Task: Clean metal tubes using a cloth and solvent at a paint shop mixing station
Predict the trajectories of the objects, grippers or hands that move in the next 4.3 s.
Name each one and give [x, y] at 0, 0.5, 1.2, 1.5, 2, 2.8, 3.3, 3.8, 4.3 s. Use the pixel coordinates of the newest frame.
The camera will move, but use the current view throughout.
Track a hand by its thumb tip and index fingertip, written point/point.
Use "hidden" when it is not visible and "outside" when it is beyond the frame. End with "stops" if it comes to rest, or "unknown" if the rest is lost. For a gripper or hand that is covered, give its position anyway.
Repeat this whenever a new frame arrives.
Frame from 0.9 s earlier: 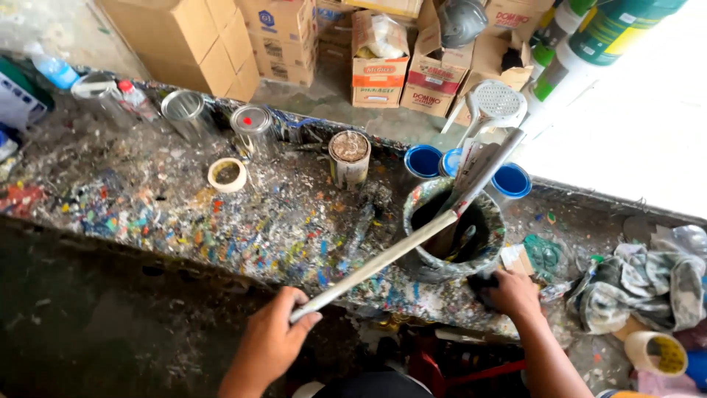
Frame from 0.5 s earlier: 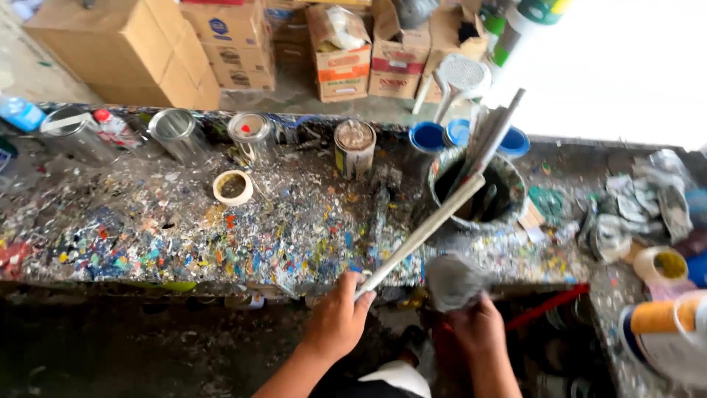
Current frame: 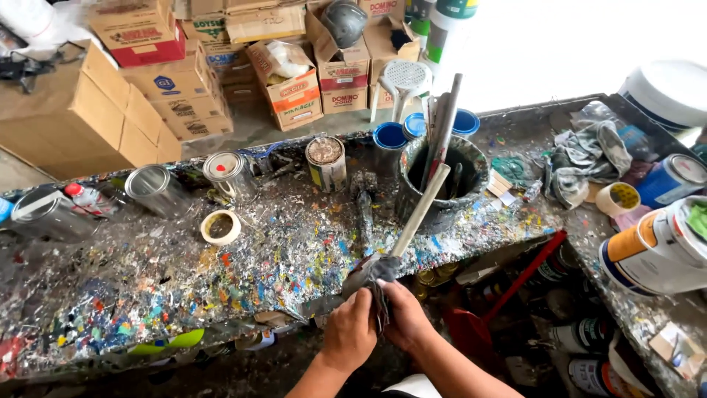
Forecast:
long silver metal tube: [402, 241] [411, 272] [439, 266] [435, 253] [435, 247] [428, 232] [430, 242] [432, 239] [439, 235]
dark gray cloth: [376, 279] [451, 189] [512, 187] [446, 222] [452, 212] [399, 253] [402, 261] [407, 258] [409, 257]
left hand: [373, 307]/[368, 303] [371, 364]/[361, 346] [376, 326]/[373, 330] [389, 318]/[382, 305] [392, 311]/[387, 297] [389, 299]/[377, 298] [385, 314]/[378, 306] [388, 319]/[378, 310] [389, 313]/[384, 303]
right hand: [380, 279]/[378, 285] [449, 174]/[442, 179] [522, 171]/[504, 176] [470, 202]/[455, 207] [470, 198]/[453, 205] [406, 240]/[396, 246] [426, 239]/[405, 248] [436, 232]/[417, 238] [429, 237]/[414, 245]

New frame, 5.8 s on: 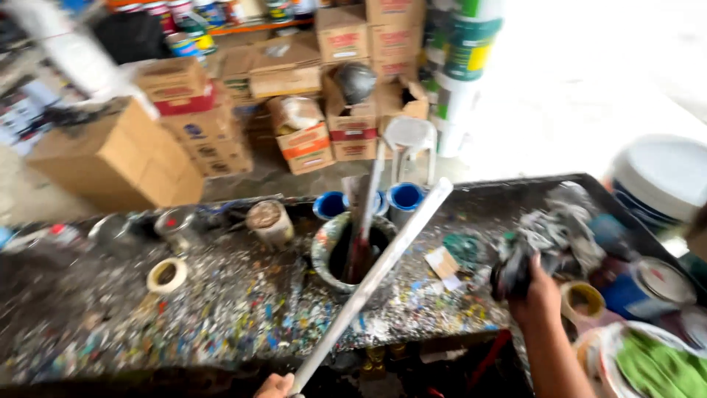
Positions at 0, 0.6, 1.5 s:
long silver metal tube: [370, 285] [364, 302] [417, 331]
dark gray cloth: [513, 273] [482, 291] [461, 298]
left hand: [295, 367]/[291, 392] outside [328, 394]/[326, 372]
right hand: [536, 255]/[524, 260] [494, 290]/[487, 296] [471, 288]/[445, 296]

